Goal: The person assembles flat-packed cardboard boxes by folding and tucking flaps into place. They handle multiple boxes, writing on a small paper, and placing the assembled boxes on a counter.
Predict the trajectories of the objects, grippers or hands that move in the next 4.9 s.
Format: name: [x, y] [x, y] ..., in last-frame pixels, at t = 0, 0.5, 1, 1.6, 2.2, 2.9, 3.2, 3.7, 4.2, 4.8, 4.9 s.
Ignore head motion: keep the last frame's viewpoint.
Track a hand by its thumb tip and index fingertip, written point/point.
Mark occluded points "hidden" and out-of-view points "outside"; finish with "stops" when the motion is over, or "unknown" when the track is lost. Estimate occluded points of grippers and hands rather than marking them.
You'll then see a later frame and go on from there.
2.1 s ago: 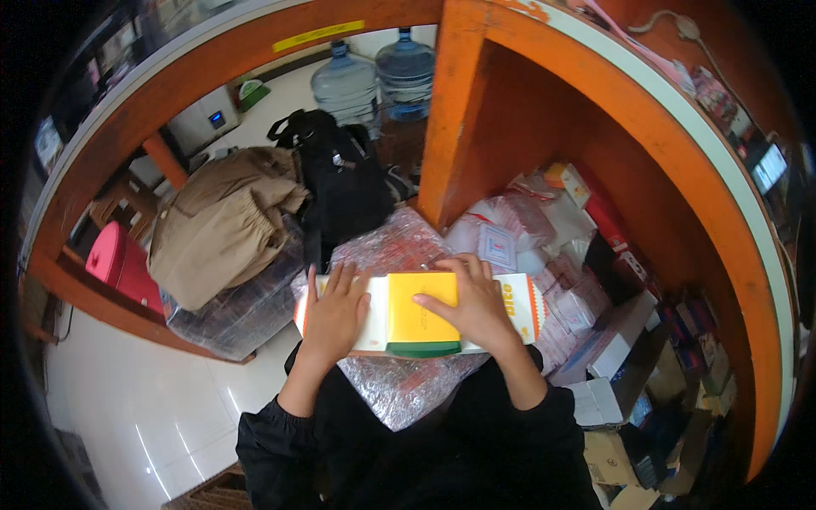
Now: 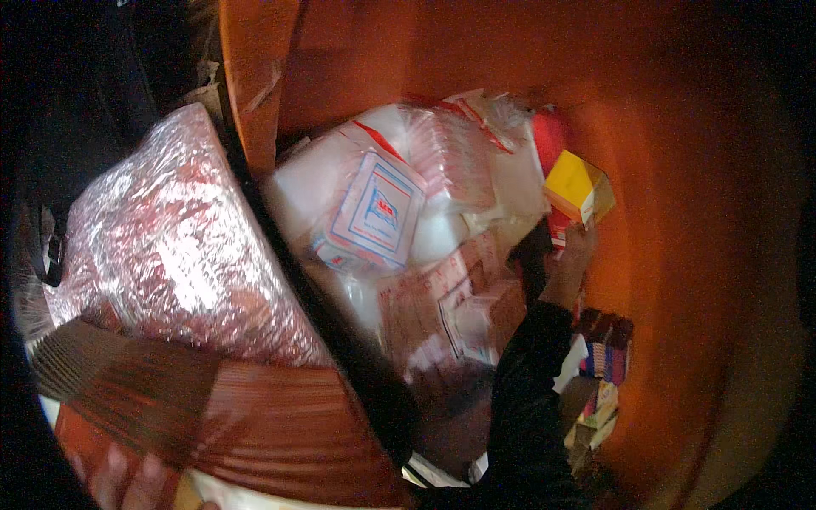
flat-packed white and yellow food box: [578, 187] [621, 487] outside outside [158, 422] [145, 434] [145, 408] [164, 509] stops
right hand: [592, 215]/[580, 203] [567, 507]/[640, 443] outside outside [260, 363]/[290, 350] [268, 374]/[265, 352] [260, 363]/[274, 323] outside outside outside outside

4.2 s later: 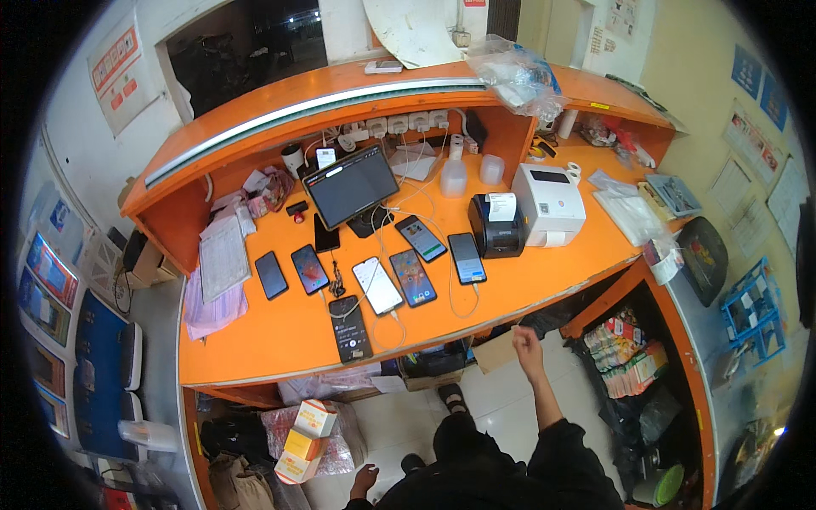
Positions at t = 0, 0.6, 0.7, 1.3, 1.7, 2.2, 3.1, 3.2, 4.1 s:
white paper receipt: [501, 207] [501, 220] [506, 218] [431, 327] [407, 354] [458, 368] [663, 332] [673, 324] hidden
left hand: [381, 468]/[375, 463] [414, 438]/[412, 435] [420, 441]/[416, 439] [429, 346]/[410, 322] [403, 369]/[396, 361] [434, 373]/[431, 362] [655, 332]/[651, 328] [668, 323]/[666, 319] [685, 341]/[686, 341]
right hand: [513, 339]/[515, 329] [501, 224]/[515, 202] [510, 227]/[519, 206] [440, 327]/[434, 320] [418, 342]/[412, 332] [485, 360]/[485, 358] [664, 347]/[663, 348] [671, 342]/[671, 342] [731, 363]/[737, 362]

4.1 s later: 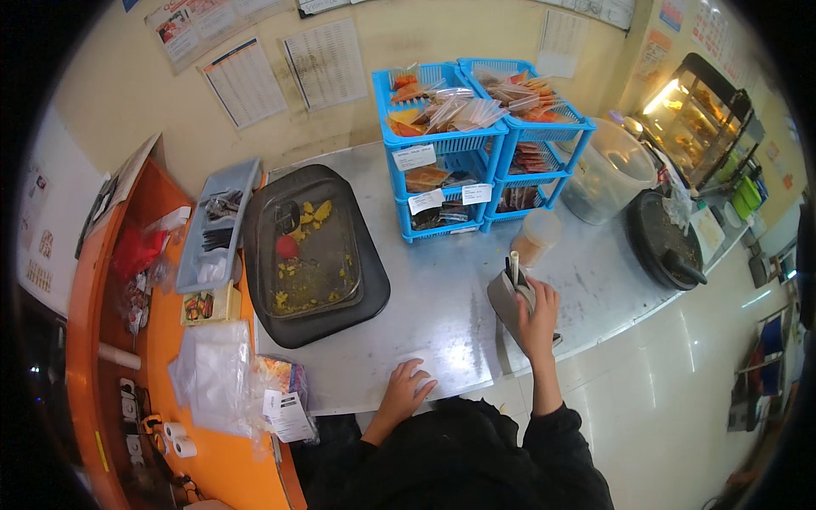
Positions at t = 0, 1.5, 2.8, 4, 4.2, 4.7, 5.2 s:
white paper receipt: hidden [433, 350] [435, 348] [445, 345] [443, 344] [444, 340] [447, 336]
white marker pen: [514, 268] [454, 362] [466, 317] [456, 323] [452, 323] [469, 313] [469, 312]
left hand: [427, 383]/[427, 377] [412, 335]/[427, 328] [426, 342]/[426, 332] [437, 350]/[434, 342] [447, 358]/[447, 347] [443, 364]/[455, 349] [455, 347]/[451, 335]
right hand: [520, 298]/[530, 279] [451, 367]/[434, 359] [444, 334]/[442, 330] [448, 336]/[455, 322] [448, 338]/[454, 315] [464, 333]/[472, 307] [463, 325]/[470, 307]

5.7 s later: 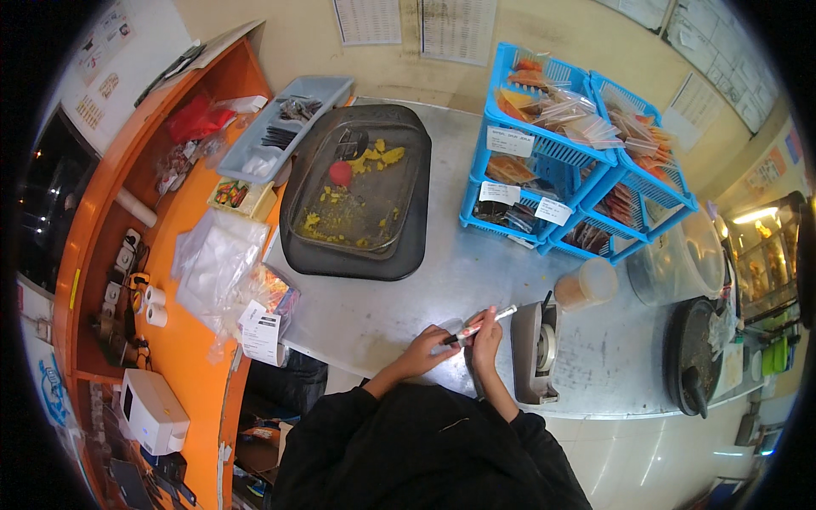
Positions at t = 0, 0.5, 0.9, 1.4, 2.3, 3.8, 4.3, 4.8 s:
white marker pen: [481, 325] [477, 322] [497, 322] [483, 334] [465, 337] [477, 324] stops
black marker cap: [450, 339] [441, 332] [436, 329] [430, 325] stops
left hand: [455, 354]/[457, 344] [443, 329]/[444, 343] [442, 333]/[440, 337] [444, 345]/[438, 318] stops
right hand: [491, 308]/[471, 325] [460, 316]/[464, 325] [483, 314]/[481, 317] [456, 330]/[464, 329] [441, 338]/[445, 336] [452, 320]/[460, 322] stops

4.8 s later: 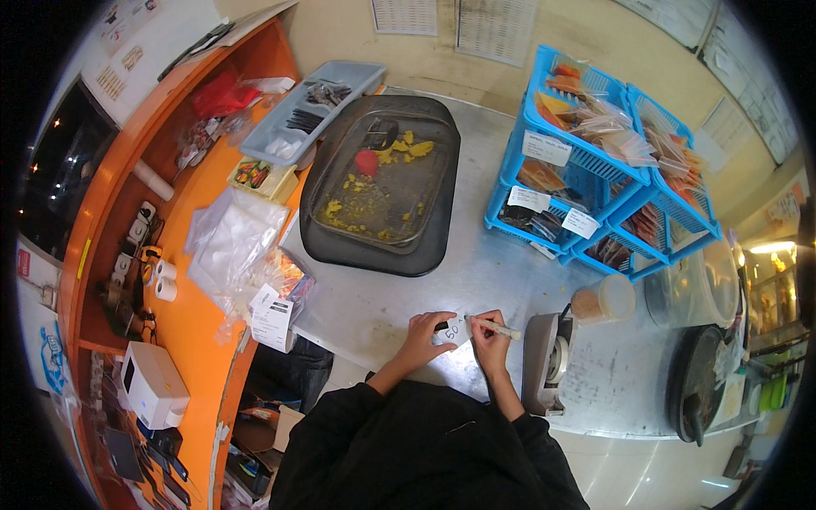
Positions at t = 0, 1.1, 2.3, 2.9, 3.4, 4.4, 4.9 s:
white paper receipt: [453, 331] [455, 331] [446, 336] [456, 330] [487, 376] [459, 385] [426, 418]
white marker pen: [493, 326] [498, 333] [479, 324] [565, 331] [566, 320] stops
left hand: [456, 348]/[454, 316] [453, 348]/[453, 316] [455, 346]/[453, 317] [452, 349]/[449, 320] [458, 350]/[456, 342] [458, 376]/[461, 366] [430, 401]/[422, 401]
right hand: [472, 319]/[478, 323] [474, 325]/[480, 328] [452, 322]/[456, 323] [554, 334]/[553, 338] [539, 353]/[565, 338] [476, 388]/[480, 378] [568, 407]/[568, 408]

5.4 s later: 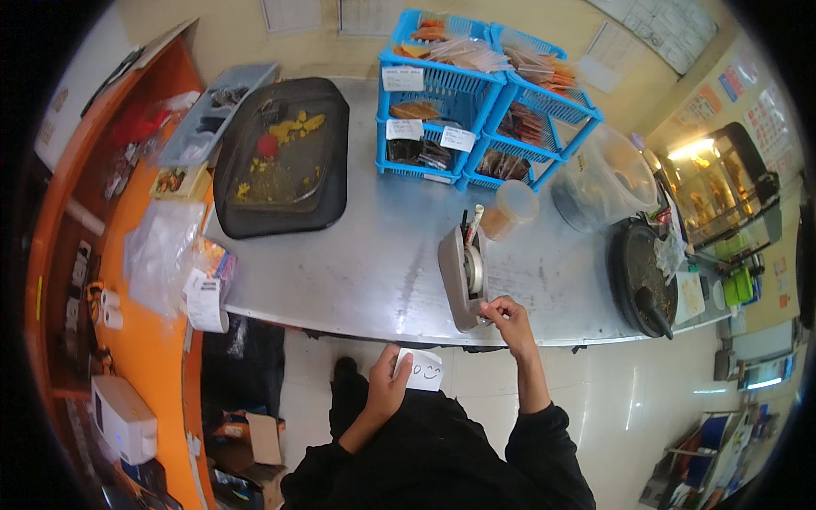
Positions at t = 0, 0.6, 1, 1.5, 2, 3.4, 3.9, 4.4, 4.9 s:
white paper receipt: [420, 371] [412, 387] [390, 406] [370, 434] [347, 462] [413, 390] [420, 380] [420, 375] [431, 382]
left hand: [407, 354]/[404, 360] [397, 380]/[396, 374] [383, 396]/[381, 386] [367, 426]/[362, 421] [345, 448]/[340, 442] [405, 382]/[401, 372] [412, 376]/[406, 365] [418, 373]/[412, 363] [432, 375]/[427, 361]
right hand: [483, 309]/[486, 317] [489, 327]/[496, 328] [402, 404]/[402, 399] [362, 415]/[363, 406] [339, 441]/[343, 434] [490, 310]/[491, 307] [480, 288]/[478, 298] [479, 325]/[476, 331] [491, 344]/[490, 344]

